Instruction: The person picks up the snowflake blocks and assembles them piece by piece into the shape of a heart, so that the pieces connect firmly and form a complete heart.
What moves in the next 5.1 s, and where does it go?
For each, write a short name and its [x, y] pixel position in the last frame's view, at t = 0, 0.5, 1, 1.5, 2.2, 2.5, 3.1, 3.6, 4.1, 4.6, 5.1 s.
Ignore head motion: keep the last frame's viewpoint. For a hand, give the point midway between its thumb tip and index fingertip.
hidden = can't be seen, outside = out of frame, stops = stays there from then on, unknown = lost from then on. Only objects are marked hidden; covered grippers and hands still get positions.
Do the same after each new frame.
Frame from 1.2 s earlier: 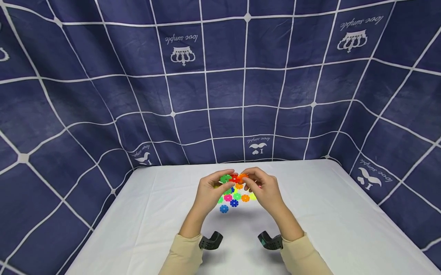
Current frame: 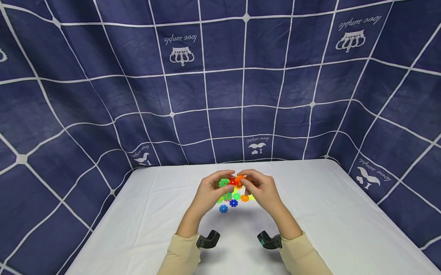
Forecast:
light orange snowflake block: [245, 198] [245, 198] [245, 198] [245, 199] [245, 200] [247, 200] [247, 191] [249, 180] [246, 177] [243, 182] [245, 183]
right hand: [237, 180] [245, 183] [245, 197] [244, 201] [243, 203] [246, 203] [246, 192] [248, 179] [244, 177] [242, 181] [243, 184]

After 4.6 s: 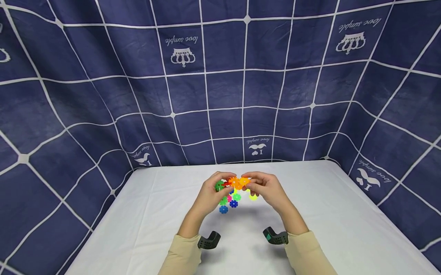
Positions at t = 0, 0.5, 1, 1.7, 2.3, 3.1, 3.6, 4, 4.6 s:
dark orange snowflake block: [234, 183] [237, 183] [236, 184] [235, 184] [229, 186] [223, 180] [223, 182] [225, 181] [227, 183]
light orange snowflake block: [244, 182] [245, 183] [244, 185] [243, 185] [238, 186] [232, 179] [232, 179] [232, 180] [234, 183]
right hand: [242, 182] [243, 185] [241, 186] [240, 186] [237, 186] [230, 205] [230, 207] [232, 211] [231, 199]

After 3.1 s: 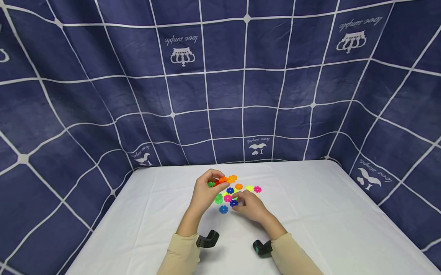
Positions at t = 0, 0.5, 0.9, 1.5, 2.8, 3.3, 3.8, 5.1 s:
dark blue snowflake block: [234, 203] [233, 203] [236, 207] [234, 196] [242, 179] [242, 180] [240, 180] [232, 172]
right hand: [230, 205] [230, 207] [232, 211] [231, 198] [240, 180] [239, 181] [237, 182] [227, 192]

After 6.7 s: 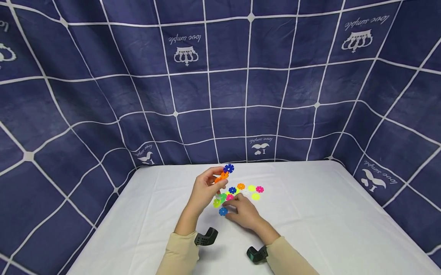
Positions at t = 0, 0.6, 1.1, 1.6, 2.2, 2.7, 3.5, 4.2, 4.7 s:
multicolored snowflake block chain: [218, 182] [219, 182] [219, 184] [220, 186] [224, 188] [226, 190] [228, 190] [227, 195] [227, 195]
dark orange snowflake block: [218, 180] [219, 181] [218, 182] [220, 184] [225, 188] [226, 189] stops
light orange snowflake block: [224, 176] [225, 176] [224, 178] [226, 180] [231, 185] [233, 187] [234, 188] [233, 186] [232, 185]
dark blue snowflake block: [229, 169] [229, 170] [229, 172] [231, 174] [237, 179] [240, 182] [241, 183] [237, 180] [236, 179]
light blue snowflake block: [223, 212] [227, 214] [233, 204] [241, 185] [248, 176] [249, 178] [247, 178] [242, 174] [240, 172]
left hand: [224, 177] [224, 177] [225, 176] [228, 176] [234, 182] [237, 186] [238, 187] [234, 185] [233, 184]
right hand: [222, 214] [224, 216] [228, 206] [238, 186] [246, 178] [247, 179] [244, 178] [246, 176] [254, 183]

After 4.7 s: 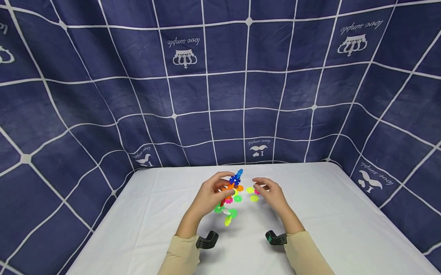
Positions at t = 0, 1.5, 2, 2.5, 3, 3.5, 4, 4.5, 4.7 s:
dark blue snowflake block: [235, 180] [233, 178] [235, 179] [231, 179] [227, 180] [224, 180] [225, 182] [228, 184] [228, 186]
light blue snowflake block: [239, 173] [237, 171] [237, 172] [236, 172] [231, 174] [229, 175] [230, 177] [234, 179] [235, 180]
neon yellow snowflake block: [254, 199] [255, 200] [256, 200] [255, 199] [255, 190] [254, 184] [252, 179] [252, 176] [250, 176]
right hand: [252, 185] [252, 203] [253, 203] [253, 200] [254, 191] [252, 183] [251, 178] [249, 175] [248, 176]

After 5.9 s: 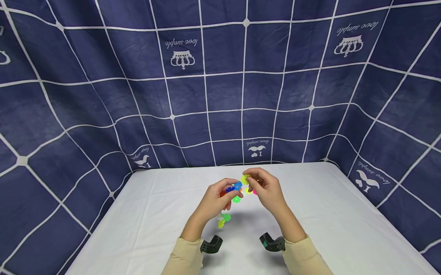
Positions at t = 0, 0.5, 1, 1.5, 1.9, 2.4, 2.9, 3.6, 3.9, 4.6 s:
multicolored snowflake block chain: [223, 196] [224, 196] [223, 195] [223, 195] [223, 196] [225, 199] [224, 209] stops
neon yellow snowflake block: [245, 180] [243, 181] [242, 181] [241, 181] [241, 181] [242, 180] [241, 182] [237, 180] [235, 179] [233, 179]
right hand: [243, 179] [242, 181] [242, 180] [241, 182] [240, 181] [240, 180] [238, 181] [250, 183] [257, 191] [252, 196]

